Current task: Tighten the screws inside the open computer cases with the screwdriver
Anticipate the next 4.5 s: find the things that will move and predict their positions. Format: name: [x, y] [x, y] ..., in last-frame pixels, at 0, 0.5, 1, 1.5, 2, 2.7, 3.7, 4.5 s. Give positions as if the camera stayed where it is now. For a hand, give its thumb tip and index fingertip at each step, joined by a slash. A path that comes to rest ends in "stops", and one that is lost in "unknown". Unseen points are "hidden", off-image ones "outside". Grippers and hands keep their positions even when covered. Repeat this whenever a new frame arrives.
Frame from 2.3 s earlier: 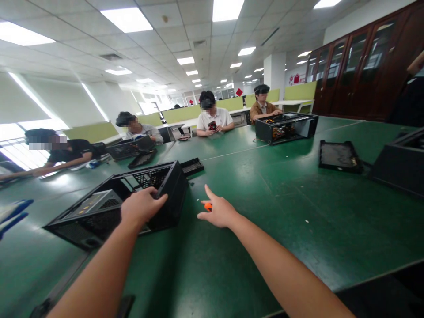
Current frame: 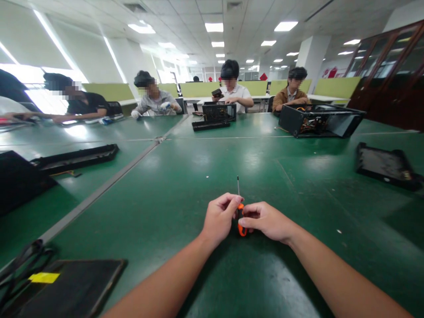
orange and black screwdriver: [241, 216] [243, 216] [245, 207] [243, 204] [266, 193] [261, 199] [257, 200] [257, 199]
left hand: [242, 198]/[243, 205] [250, 209]/[246, 205] [250, 211]/[250, 205] [246, 207]/[247, 205] [250, 212]/[251, 215] [255, 223]/[258, 224] [253, 225]/[253, 227] [253, 226]/[253, 227]
right hand: [238, 223]/[238, 224] [238, 221]/[238, 223] [240, 217]/[240, 216] [241, 216]/[241, 210] [267, 193]/[270, 183] [255, 209]/[256, 194] [251, 211]/[253, 200] [250, 211]/[252, 200]

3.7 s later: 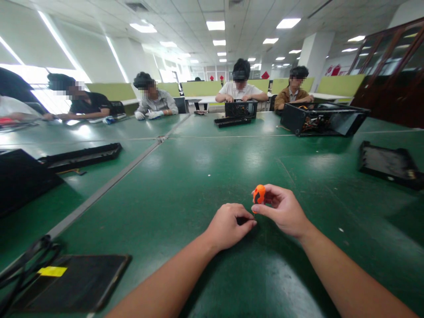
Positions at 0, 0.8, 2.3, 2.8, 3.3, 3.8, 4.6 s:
left hand: [254, 223]/[255, 224] [254, 224]/[254, 225] [254, 222]/[253, 225] [256, 223]/[255, 226] [257, 231]/[255, 231] [260, 235]/[254, 235] [257, 231]/[253, 233]
right hand: [253, 209]/[255, 198] [252, 209]/[254, 198] [251, 210]/[253, 201] [251, 207]/[253, 199] [259, 198]/[264, 178] [259, 197]/[258, 179] [252, 212]/[258, 209]

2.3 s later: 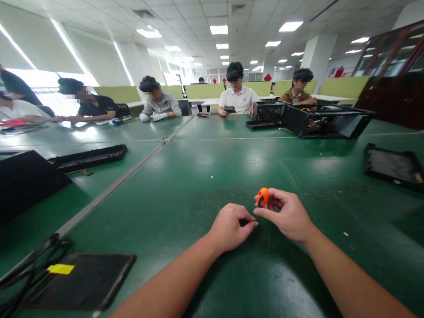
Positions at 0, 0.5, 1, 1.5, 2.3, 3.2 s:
left hand: [257, 224]/[256, 227] [258, 225]/[257, 228] [260, 233]/[258, 233] [263, 237]/[257, 237] [259, 233]/[256, 235] [259, 230]/[260, 231]
right hand: [254, 212]/[256, 203] [254, 209]/[256, 201] [262, 200]/[267, 180] [262, 200]/[260, 181] [254, 214]/[261, 211] [263, 203]/[264, 179]

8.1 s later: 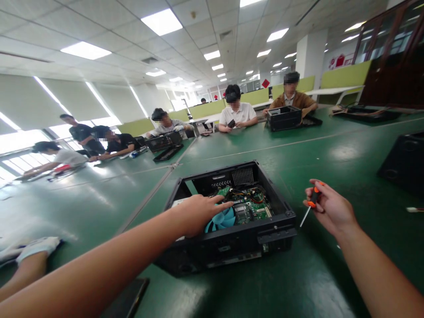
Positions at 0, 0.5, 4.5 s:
orange and black screwdriver: [312, 201] [308, 203] [197, 198]
open black computer case with white-labelled power supply: [225, 219] [225, 219] [207, 216]
left hand: [201, 225]/[234, 203] [205, 227]/[236, 212] [168, 214]/[174, 195]
right hand: [315, 184]/[312, 184] [308, 187]/[308, 186] [204, 197]/[194, 186]

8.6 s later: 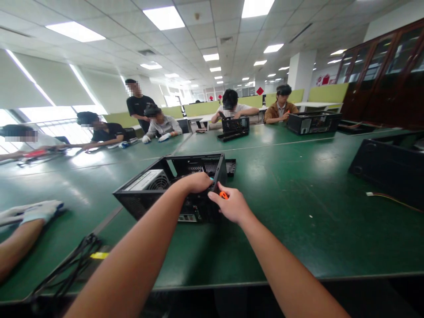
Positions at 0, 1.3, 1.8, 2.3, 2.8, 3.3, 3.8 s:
orange and black screwdriver: [224, 195] [256, 201] [235, 188] [228, 200] [237, 201] [237, 201] [234, 204]
open black computer case with white-labelled power supply: [176, 188] hidden [86, 193] stops
right hand: [211, 196]/[217, 183] [249, 188]/[245, 191] [239, 188]/[239, 186] [239, 189]/[238, 185] stops

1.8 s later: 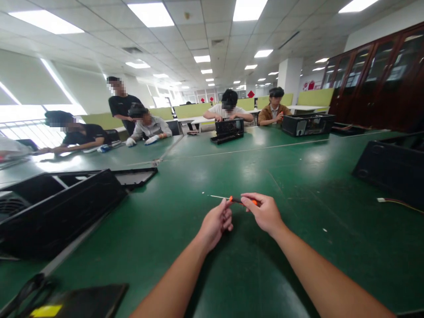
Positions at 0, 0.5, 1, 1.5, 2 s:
orange and black screwdriver: [237, 201] [229, 217] [240, 218] [240, 219] [237, 222]
left hand: [229, 202]/[239, 204] [230, 227]/[242, 222] [245, 234]/[249, 237] [245, 234]/[244, 239] [242, 223]/[241, 232]

